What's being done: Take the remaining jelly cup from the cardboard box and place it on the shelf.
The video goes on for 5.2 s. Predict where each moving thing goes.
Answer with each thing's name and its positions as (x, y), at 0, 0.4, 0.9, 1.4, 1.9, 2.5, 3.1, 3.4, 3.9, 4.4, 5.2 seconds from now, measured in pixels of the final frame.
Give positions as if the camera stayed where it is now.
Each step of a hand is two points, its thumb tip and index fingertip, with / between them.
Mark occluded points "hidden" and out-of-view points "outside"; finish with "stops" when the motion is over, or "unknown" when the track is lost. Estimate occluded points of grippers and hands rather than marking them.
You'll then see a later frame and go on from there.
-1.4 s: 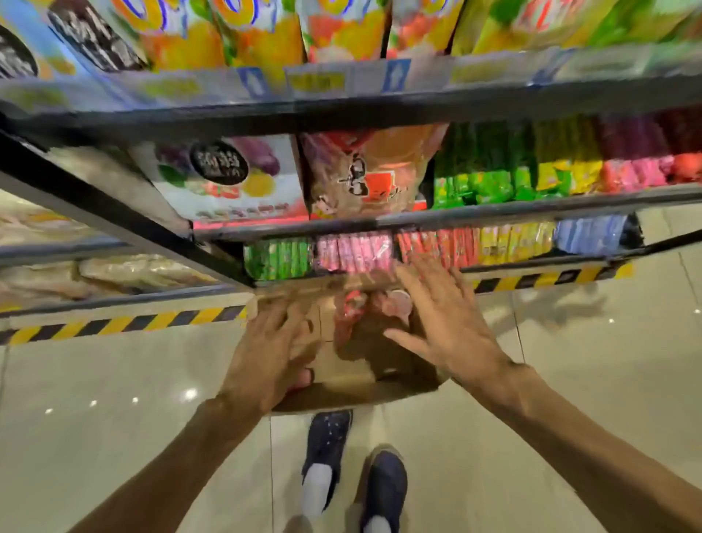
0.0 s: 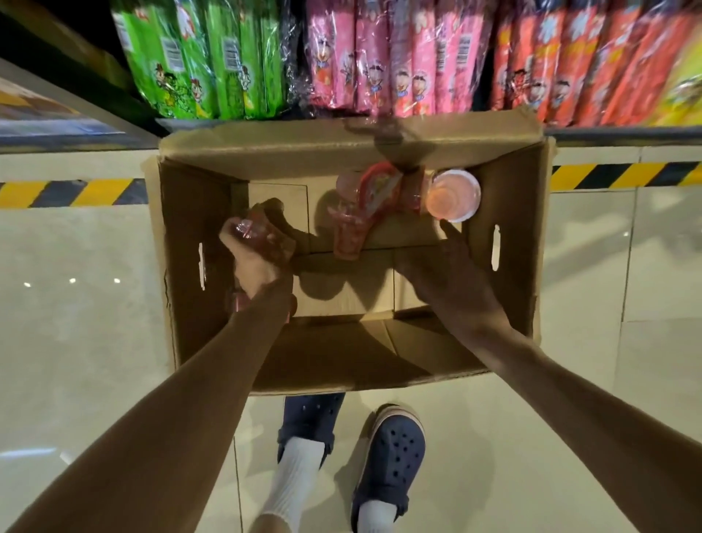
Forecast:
orange jelly cup with red lid: hidden hidden hidden (318, 242) (336, 184) hidden hidden hidden hidden hidden hidden
pink jelly cup with red lid: (452, 197) (450, 211) (448, 231) (445, 253) (577, 219) hidden hidden hidden hidden hidden hidden

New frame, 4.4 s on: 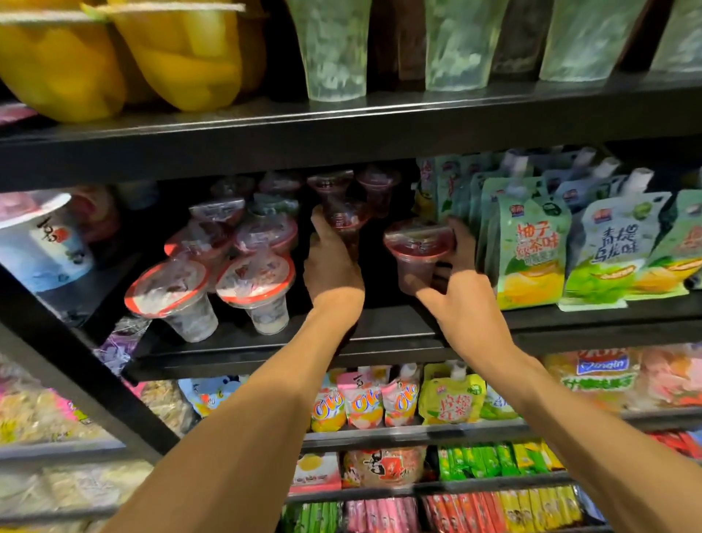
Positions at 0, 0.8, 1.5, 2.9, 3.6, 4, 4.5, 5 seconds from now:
pink jelly cup with red lid: (418, 253) (416, 254) (409, 237) (391, 211) stops
left hand: (348, 255)/(315, 208) (350, 246)/(305, 190) (370, 297)/(348, 280) (360, 288)/(345, 292) outside/(350, 480) outside outside outside
right hand: (411, 277)/(447, 241) (408, 271)/(461, 214) (398, 258)/(434, 206) (406, 307)/(436, 246) outside/(409, 449) outside/(391, 528) outside outside

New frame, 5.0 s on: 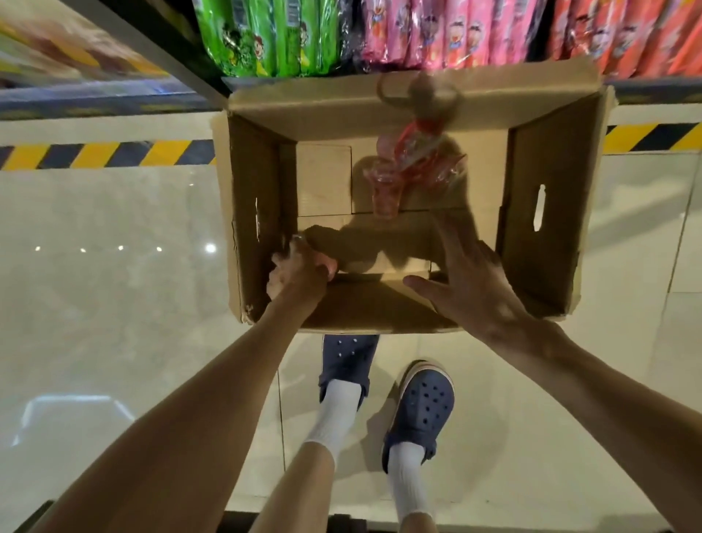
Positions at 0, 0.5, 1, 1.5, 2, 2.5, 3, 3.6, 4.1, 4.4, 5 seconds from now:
jelly cup with pink-rimmed lid: (320, 265) (326, 231) (321, 223) (306, 217) (314, 214) (333, 141) hidden hidden hidden hidden hidden
jelly cup with pink-rimmed lid: (385, 190) (385, 190) (385, 190) (388, 186) (390, 217) (523, 130) hidden hidden hidden hidden hidden
left hand: (328, 262)/(300, 238) (347, 246)/(311, 219) (331, 241)/(302, 202) (314, 232)/(285, 200) (330, 232)/(289, 195) (375, 173)/(301, 90) unknown
right hand: (403, 283)/(431, 205) (403, 266)/(429, 206) (376, 217)/(403, 184) (369, 185)/(395, 182) (368, 233)/(387, 205) (503, 199)/(539, 114) unknown

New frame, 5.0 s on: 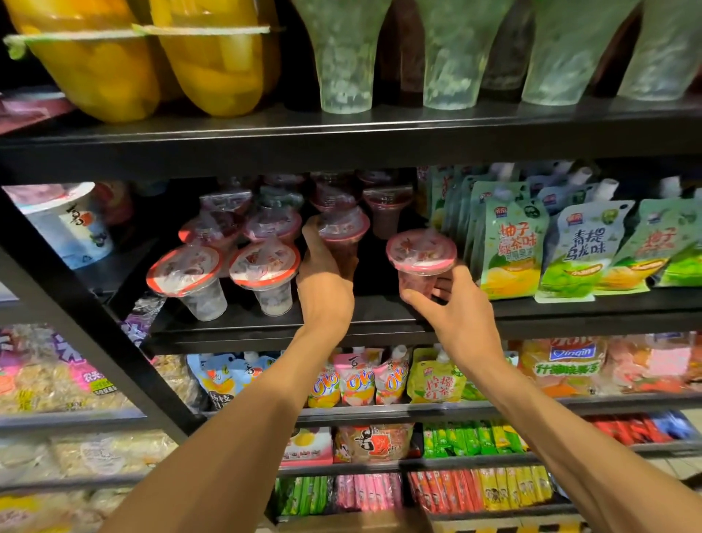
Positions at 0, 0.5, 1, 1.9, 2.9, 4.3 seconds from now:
jelly cup with pink-rimmed lid: (421, 260) (421, 260) (421, 255) (406, 231) stops
left hand: (336, 277)/(325, 274) (348, 272)/(302, 228) (367, 304)/(345, 282) (365, 306)/(343, 294) (351, 494)/(343, 446) outside
right hand: (404, 292)/(430, 277) (403, 291)/(431, 278) (401, 286)/(430, 286) (384, 266)/(420, 241) (389, 512)/(394, 432) outside

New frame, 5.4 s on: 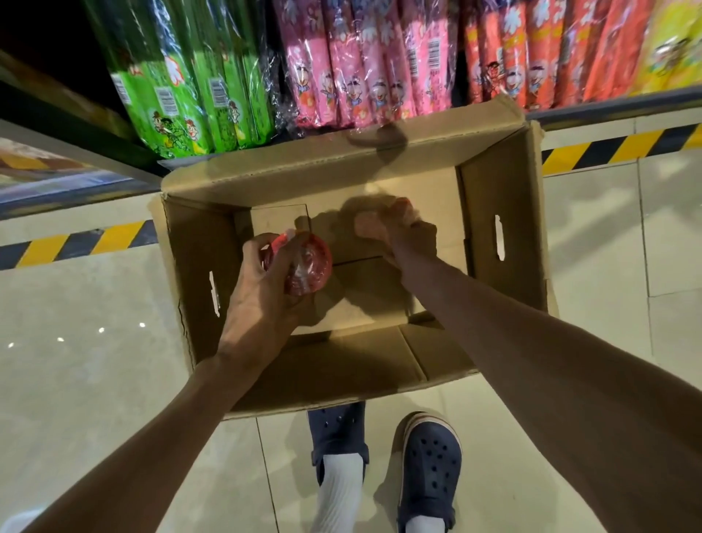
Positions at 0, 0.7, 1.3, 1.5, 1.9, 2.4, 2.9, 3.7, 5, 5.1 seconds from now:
jelly cup with red-orange lid: (299, 264) (318, 226) hidden hidden hidden hidden hidden hidden hidden hidden
pink jelly cup with red lid and spoon: (384, 220) (576, 176) hidden hidden hidden hidden hidden hidden hidden hidden
left hand: (328, 288)/(299, 235) (349, 260)/(276, 143) unknown
right hand: (376, 199)/(390, 221) (444, 251)/(513, 148) unknown

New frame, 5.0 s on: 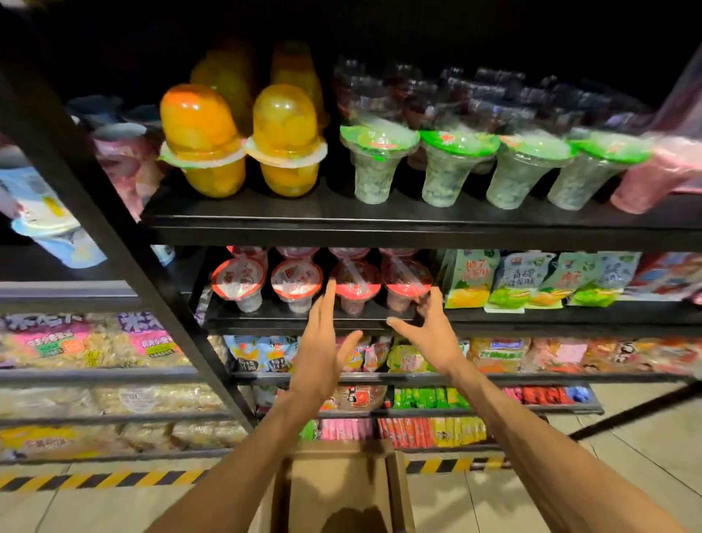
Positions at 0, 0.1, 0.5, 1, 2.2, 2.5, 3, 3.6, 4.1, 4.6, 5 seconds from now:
left hand: (360, 329)/(330, 281) (360, 327)/(333, 279) (374, 295)/(348, 290) (373, 299)/(350, 288) (365, 332)/(349, 285) (346, 352)/(330, 311) (276, 328)/(259, 289) (253, 296)/(244, 283) (245, 297)/(238, 287) (256, 304)/(244, 286) (240, 290)/(231, 255)
right hand: (387, 322)/(410, 291) (389, 323)/(418, 283) (393, 293)/(414, 284) (398, 298)/(418, 288) (394, 324)/(433, 277) (382, 343)/(405, 286) (325, 339)/(340, 280) (282, 298)/(305, 281) (285, 294)/(307, 287) (279, 297)/(306, 278) (278, 293)/(299, 251)

